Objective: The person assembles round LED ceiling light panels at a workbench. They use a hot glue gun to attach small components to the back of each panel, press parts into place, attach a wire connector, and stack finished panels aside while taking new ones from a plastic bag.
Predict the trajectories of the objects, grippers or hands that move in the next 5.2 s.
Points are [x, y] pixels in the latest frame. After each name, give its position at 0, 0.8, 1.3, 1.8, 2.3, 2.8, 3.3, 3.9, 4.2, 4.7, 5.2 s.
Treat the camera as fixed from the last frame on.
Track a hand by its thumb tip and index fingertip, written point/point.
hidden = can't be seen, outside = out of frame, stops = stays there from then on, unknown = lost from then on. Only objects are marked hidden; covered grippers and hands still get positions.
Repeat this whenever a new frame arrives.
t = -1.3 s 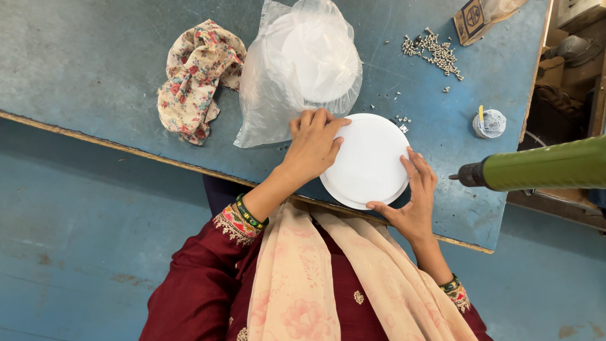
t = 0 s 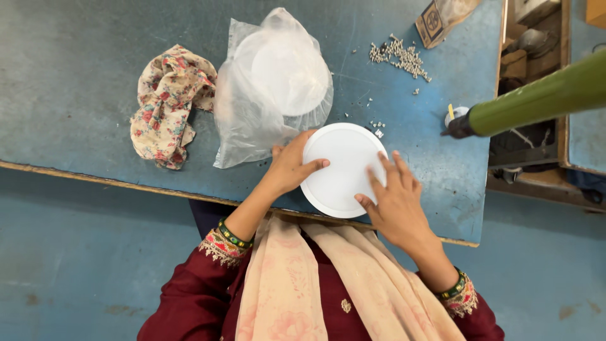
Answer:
round white LED light panel: [345, 170] [348, 167] [348, 168] [347, 168] [344, 169] [317, 168] [334, 169] [340, 188] [336, 195] [333, 198] [333, 199]
left hand: [327, 163]/[319, 135] [330, 159]/[321, 133] [331, 159]/[321, 133] [330, 158]/[321, 133] [328, 158]/[320, 136] [291, 171]/[276, 140] [313, 177]/[302, 139] [348, 207]/[358, 166] [350, 217]/[357, 181] [343, 219]/[342, 204] [343, 221]/[339, 207]
right hand: [354, 195]/[364, 163] [462, 314]/[460, 313] [449, 308]/[449, 300] [420, 285]/[421, 272] [382, 172]/[389, 158] [353, 179]/[358, 160] [363, 187]/[368, 164] [352, 215]/[377, 176] [358, 200]/[366, 187] [362, 185]/[366, 189] [359, 186]/[363, 188]

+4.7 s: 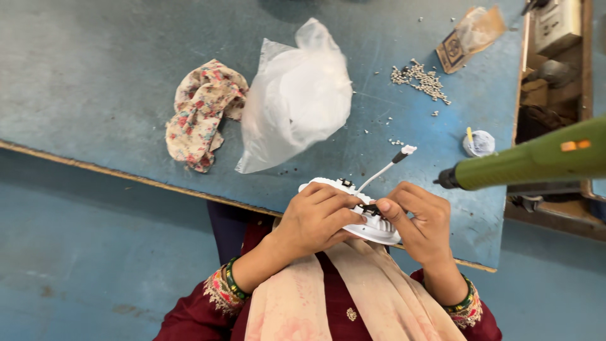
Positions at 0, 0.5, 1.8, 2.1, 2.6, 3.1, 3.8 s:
left hand: [359, 232]/[359, 217] [359, 234]/[356, 219] [348, 225]/[339, 208] [346, 224]/[340, 210] [347, 223]/[338, 210] [346, 224]/[339, 207] [337, 222]/[340, 209]
right hand: [380, 199]/[383, 204] [377, 200]/[380, 203] [355, 189]/[370, 198] [358, 189]/[365, 195] [358, 190]/[368, 196] [359, 190]/[366, 195] [357, 196]/[363, 197]

